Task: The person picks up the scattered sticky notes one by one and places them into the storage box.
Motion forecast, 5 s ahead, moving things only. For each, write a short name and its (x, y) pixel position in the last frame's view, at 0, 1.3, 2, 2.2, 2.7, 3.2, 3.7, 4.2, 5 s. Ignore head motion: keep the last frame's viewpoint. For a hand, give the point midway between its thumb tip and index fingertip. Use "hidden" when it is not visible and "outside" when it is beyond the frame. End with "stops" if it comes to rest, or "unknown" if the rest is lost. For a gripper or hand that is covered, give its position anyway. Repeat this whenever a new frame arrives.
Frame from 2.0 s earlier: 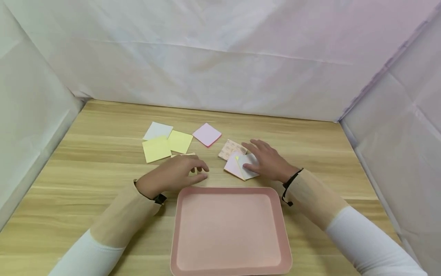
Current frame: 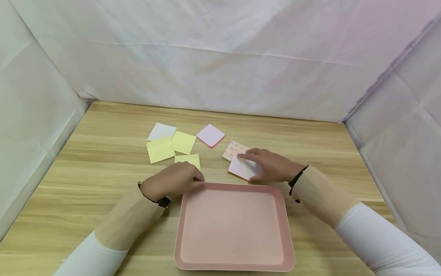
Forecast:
white sticky note pad with yellow edge: (251, 168) (256, 170) (242, 200) (243, 201) (242, 208) stops
right hand: (245, 170) (247, 171) (234, 206) (235, 208) (238, 205) (241, 190) (251, 169) (251, 163) (249, 164)

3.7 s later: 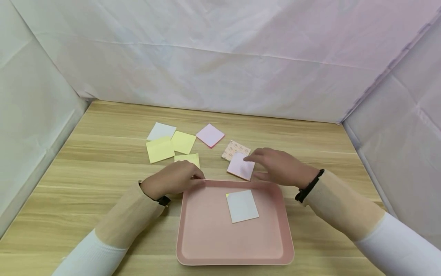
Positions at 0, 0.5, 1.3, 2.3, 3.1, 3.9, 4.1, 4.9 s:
pale pink sticky note pad with orange edge: (241, 166) (241, 166) (242, 166) (242, 166) (241, 165) (243, 165) (243, 165) (250, 159)
right hand: (250, 169) (251, 163) (248, 164) (247, 165) (245, 162) (248, 162) (248, 161) (255, 156)

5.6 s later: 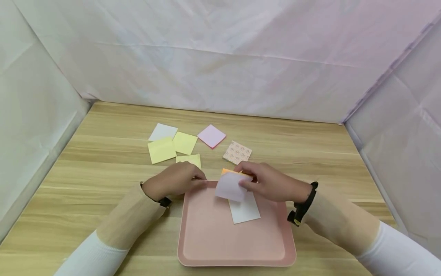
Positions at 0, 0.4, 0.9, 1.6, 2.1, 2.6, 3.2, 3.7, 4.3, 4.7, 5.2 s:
pale pink sticky note pad with orange edge: (233, 186) (228, 200) (227, 214) (229, 216) stops
right hand: (236, 182) (231, 198) (228, 209) (227, 204) (231, 196) (238, 177) (241, 161) (243, 155) (241, 151) stops

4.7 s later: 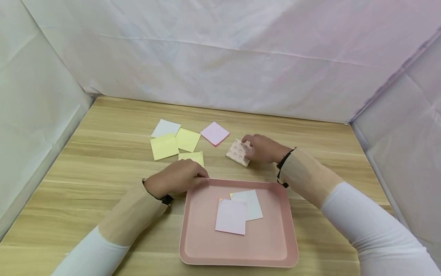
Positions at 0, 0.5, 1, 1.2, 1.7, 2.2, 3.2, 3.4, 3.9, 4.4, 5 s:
peach patterned sticky note pad: (240, 153) (240, 153) (239, 152) (240, 153) (239, 152) (239, 151) (242, 154) (243, 154) (234, 169) (233, 194) (230, 199)
right hand: (244, 150) (242, 152) (241, 151) (241, 151) (240, 150) (243, 147) (243, 148) (244, 150) (236, 167) (233, 191) (227, 195)

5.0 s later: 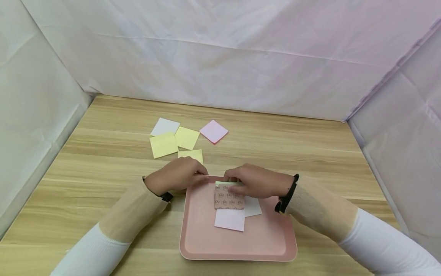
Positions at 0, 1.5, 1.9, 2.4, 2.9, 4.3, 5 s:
right hand: (227, 191) (227, 172) (222, 163) (214, 155) (217, 146) (215, 133) (216, 132)

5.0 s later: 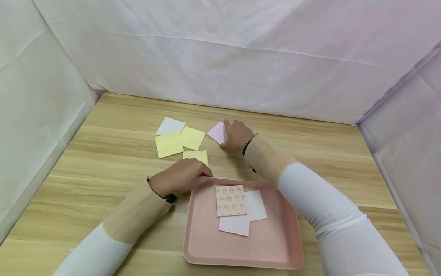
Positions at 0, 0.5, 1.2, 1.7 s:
right hand: (222, 133) (224, 136) (229, 140) (230, 136)

